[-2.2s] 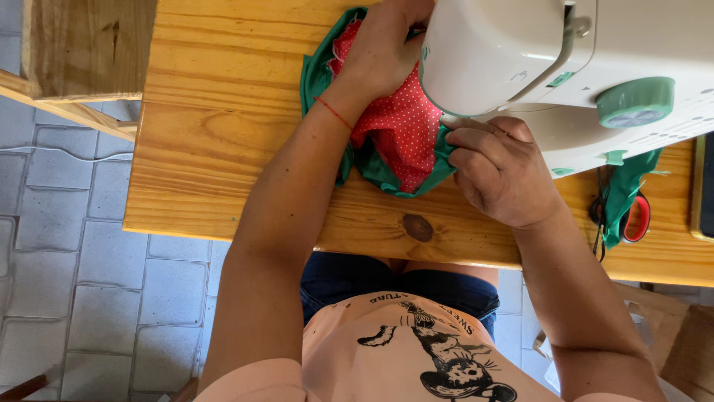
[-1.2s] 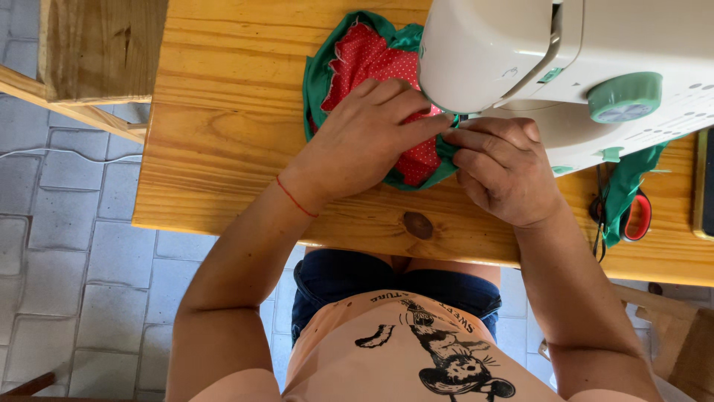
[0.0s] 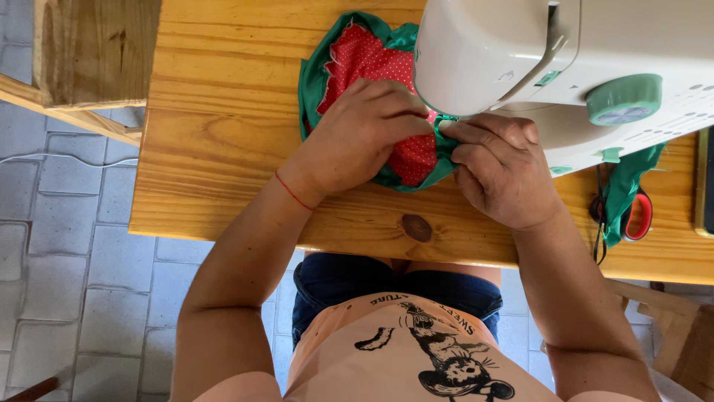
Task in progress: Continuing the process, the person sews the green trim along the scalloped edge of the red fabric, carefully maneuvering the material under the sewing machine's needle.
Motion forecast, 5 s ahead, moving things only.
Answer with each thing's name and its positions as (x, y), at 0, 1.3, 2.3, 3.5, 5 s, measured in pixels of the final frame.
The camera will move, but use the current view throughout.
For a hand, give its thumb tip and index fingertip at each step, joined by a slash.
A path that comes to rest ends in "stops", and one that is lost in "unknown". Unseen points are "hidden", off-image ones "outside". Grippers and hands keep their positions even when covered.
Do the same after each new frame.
red polka-dot fabric with green trim: (374, 74) (389, 115) (389, 113) (319, 128) (315, 111)
left hand: (402, 128)/(430, 128) (432, 55)/(420, 56) (435, 44)/(454, 37) (274, 194)/(264, 191) (411, 173)/(408, 135)
right hand: (462, 152)/(457, 156) (462, 149)/(458, 156) (459, 144)/(454, 148) (447, 147)/(456, 147) (445, 155)/(442, 156)

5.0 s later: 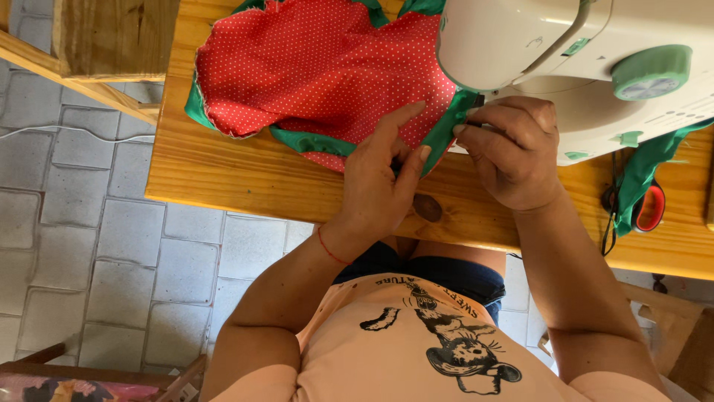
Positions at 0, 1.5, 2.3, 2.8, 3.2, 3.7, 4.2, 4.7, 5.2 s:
left hand: (422, 148)/(422, 108) (443, 147)/(467, 122) (437, 136)/(462, 117) (432, 121)/(454, 106) (431, 129)/(458, 116) (435, 134)/(462, 121) (431, 133)/(453, 115) (432, 123)/(459, 108) (437, 137)/(457, 112)
right hand: (458, 132)/(455, 132) (464, 164)/(449, 160) (454, 168)/(442, 163) (455, 174)/(438, 170) (457, 170)/(443, 167) (446, 173)/(440, 167) (481, 125)/(463, 122) (466, 145)/(449, 143) (467, 127)/(457, 124)

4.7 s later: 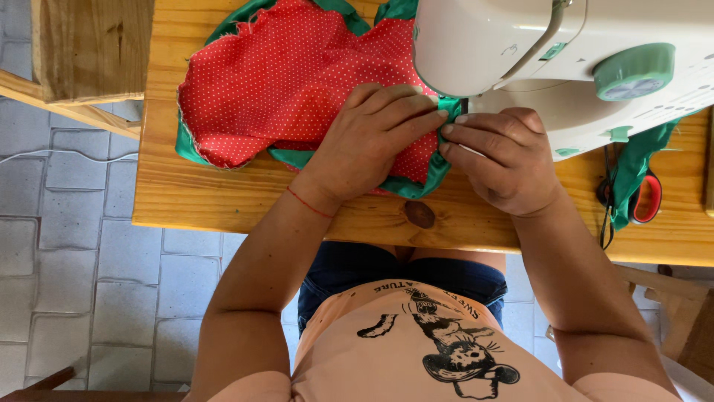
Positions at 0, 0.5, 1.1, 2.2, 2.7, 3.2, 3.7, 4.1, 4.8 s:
left hand: (420, 133)/(446, 115) (426, 145)/(445, 119) (435, 164)/(448, 116) (435, 171)/(447, 114) (433, 168)/(442, 107) (428, 182)/(420, 176) (410, 175)/(415, 143) (419, 149)/(442, 128) (414, 123)/(431, 106)
right hand: (456, 152)/(439, 151) (456, 134)/(446, 131) (451, 136)/(450, 123) (453, 134)/(454, 121) (453, 136)/(452, 114) (447, 137)/(458, 135) (441, 149)/(431, 149) (446, 158)/(441, 160) (455, 166)/(443, 167)

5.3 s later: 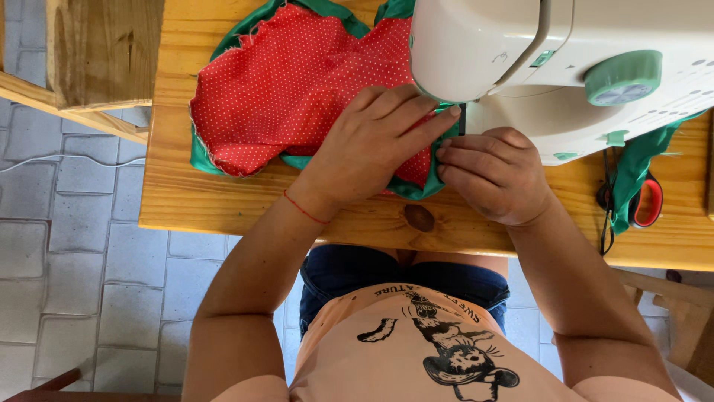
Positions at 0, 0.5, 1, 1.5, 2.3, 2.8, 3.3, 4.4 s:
left hand: (419, 133)/(453, 112) (409, 135)/(438, 120) (408, 49)/(413, 55) (430, 53)/(428, 53) (422, 48)/(429, 43) (428, 39)/(428, 32) (425, 31)/(422, 40) (426, 18)/(421, 36)
right hand: (453, 171)/(443, 173) (461, 159)/(454, 165) (460, 152)/(459, 160) (438, 163)/(450, 157) (456, 149)/(454, 158) (456, 141)/(455, 153) (457, 146)/(454, 155) (458, 140)/(450, 149)

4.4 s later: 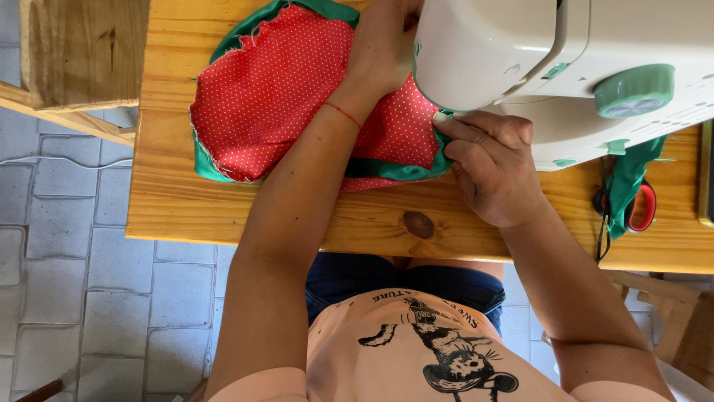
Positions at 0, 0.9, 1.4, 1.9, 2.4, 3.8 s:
red polka-dot fabric with green trim: (308, 93) (310, 90) (297, 94) (324, 99) (323, 104) (316, 96)
left hand: (424, 21)/(419, 40) (420, 16)/(421, 30) (389, 62)/(382, 38) (419, 166)/(422, 161) (418, 173)/(423, 141) (428, 156)/(430, 126)
right hand: (459, 146)/(450, 155) (456, 139)/(447, 149) (455, 145)/(450, 148) (447, 149)/(449, 144) (445, 159)/(443, 162) (454, 171)/(441, 168)

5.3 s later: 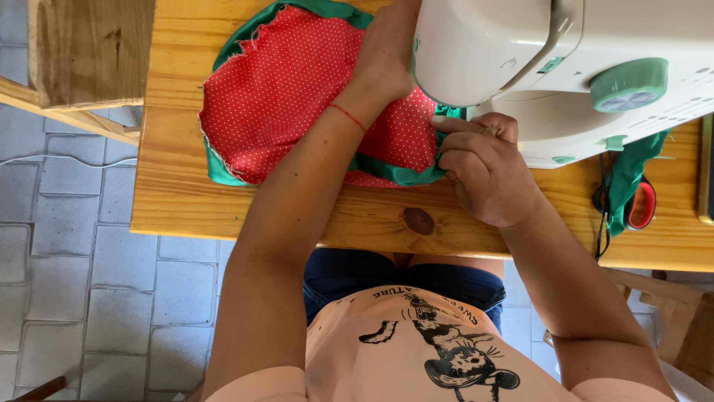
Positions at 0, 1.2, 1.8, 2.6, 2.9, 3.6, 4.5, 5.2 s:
red polka-dot fabric with green trim: (315, 93) (313, 90) (312, 89) (312, 86) (316, 87) (326, 99) stops
left hand: (422, 61)/(425, 31) (423, 35)/(426, 39) (424, 24)/(431, 31) (423, 15)/(425, 30) (415, 120)/(404, 119) (441, 179)/(419, 146) (421, 160)/(418, 163) (425, 151)/(428, 156)
right hand: (452, 150)/(445, 164) (459, 147)/(449, 155) (456, 144)/(446, 150) (453, 137)/(450, 141) (453, 140)/(449, 142) (444, 145)/(445, 133) (439, 146)/(440, 145) (442, 162)/(438, 164)

